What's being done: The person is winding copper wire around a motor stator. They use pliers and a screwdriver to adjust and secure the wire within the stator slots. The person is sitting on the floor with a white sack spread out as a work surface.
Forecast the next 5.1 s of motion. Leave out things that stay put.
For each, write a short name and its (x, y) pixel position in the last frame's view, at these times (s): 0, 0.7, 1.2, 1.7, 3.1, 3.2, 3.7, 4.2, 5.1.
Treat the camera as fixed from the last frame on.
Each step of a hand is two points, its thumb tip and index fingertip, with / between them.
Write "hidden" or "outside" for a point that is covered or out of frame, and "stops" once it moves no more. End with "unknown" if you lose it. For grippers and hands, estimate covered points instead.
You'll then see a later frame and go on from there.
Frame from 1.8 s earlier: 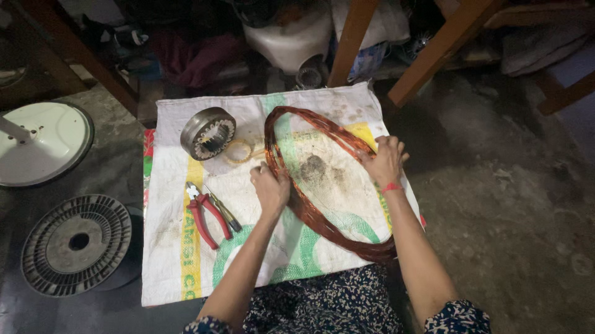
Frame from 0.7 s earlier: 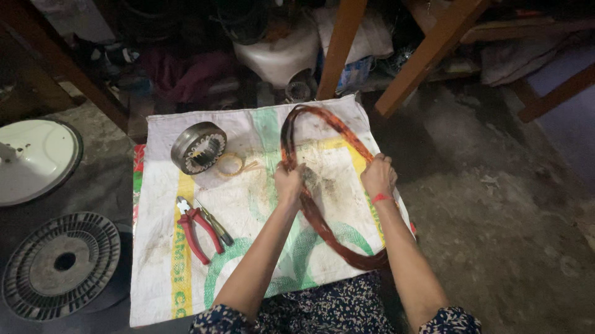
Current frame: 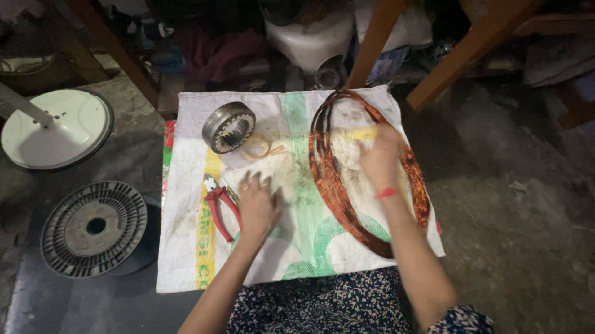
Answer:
round metal motor stator: (229, 127) (229, 127) (228, 125) (267, 152) (265, 156) (264, 157) stops
clear tape roll: (256, 147) (272, 133) (361, 132) stops
red-handled pliers: (220, 204) (215, 213) (201, 199) stops
small screwdriver: (232, 195) (228, 216) (215, 193) stops
thin wooden sticks: (278, 150) (278, 150) (278, 150) hidden hidden hidden (287, 187) (283, 184) (281, 188)
left hand: (278, 192)/(268, 178) (229, 168)/(205, 153) (209, 103)/(217, 126) (240, 131)/(244, 156) (224, 151)/(243, 163) (224, 159)/(242, 163) (216, 151)/(238, 166) stops
right hand: (352, 139)/(375, 126) (280, 154)/(272, 149) (326, 145)/(328, 142) (290, 176)/(291, 175) (298, 185)/(297, 175) (297, 184)/(296, 176) (277, 192)/(292, 184) (283, 188)/(290, 191) (289, 189)/(291, 190)

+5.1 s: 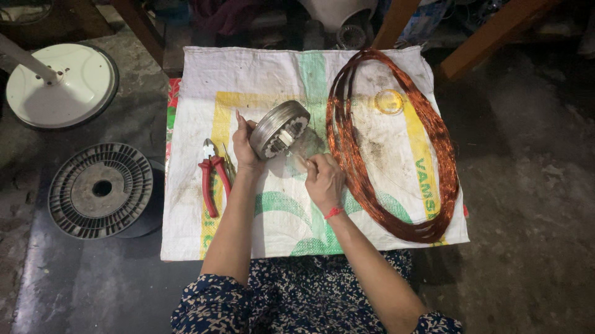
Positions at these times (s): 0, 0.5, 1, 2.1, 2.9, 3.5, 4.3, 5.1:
round metal motor stator: (280, 130) (280, 130) (280, 129) (281, 130) (282, 129) (283, 127) (289, 116) (292, 117)
thin wooden sticks: (301, 161) (301, 159) (303, 155) (295, 167) (294, 163) (300, 147) hidden (304, 140)
left hand: (236, 117)/(255, 133) (237, 117)/(258, 131) (238, 118)/(259, 132) (239, 118)/(259, 131) (239, 116)/(259, 131) (239, 124)/(259, 110) (286, 135)/(272, 113) (288, 137)/(280, 126)
right hand: (310, 163)/(312, 164) (305, 168)/(308, 163) (306, 164)/(305, 157) (299, 169)/(302, 168) (295, 173)/(298, 173) (309, 150)/(311, 148) stops

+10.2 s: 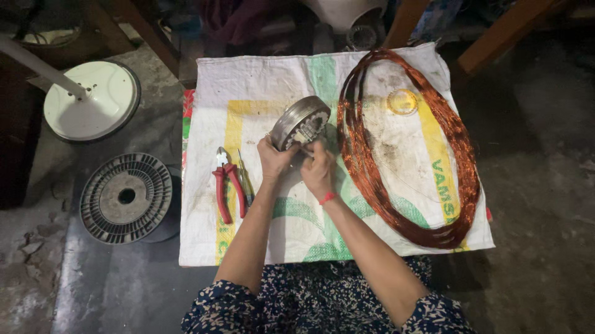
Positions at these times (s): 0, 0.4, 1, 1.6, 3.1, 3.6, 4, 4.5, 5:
right hand: (311, 156)/(308, 149) (316, 154)/(318, 150) (315, 156)/(313, 150) (310, 159)/(307, 148) (309, 149)/(311, 143) (313, 147)/(312, 141) (313, 147)/(312, 142) (312, 150)/(307, 137) (316, 151)/(307, 139)

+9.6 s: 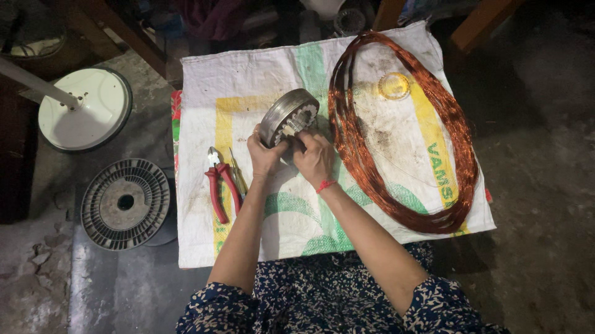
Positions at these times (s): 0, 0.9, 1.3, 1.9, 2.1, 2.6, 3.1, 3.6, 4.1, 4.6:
round metal motor stator: (289, 118) (291, 115) (294, 121) (304, 134) (307, 134) (286, 128) (292, 126) stops
left hand: (285, 141)/(277, 127) (279, 125)/(263, 103) (284, 122)/(267, 107) (274, 96)/(264, 78) (288, 105)/(291, 93) (262, 131)/(250, 119) (289, 156)/(258, 122) (285, 150)/(264, 134) (291, 149)/(267, 141) (289, 148)/(265, 140)
right hand: (296, 141)/(297, 135) (306, 157)/(308, 154) (316, 157)/(316, 146) (307, 161)/(330, 136) (309, 157)/(334, 136) (314, 154)/(322, 145) (306, 161)/(307, 145) (310, 161)/(309, 126) (309, 154)/(299, 122) (308, 157)/(298, 124)

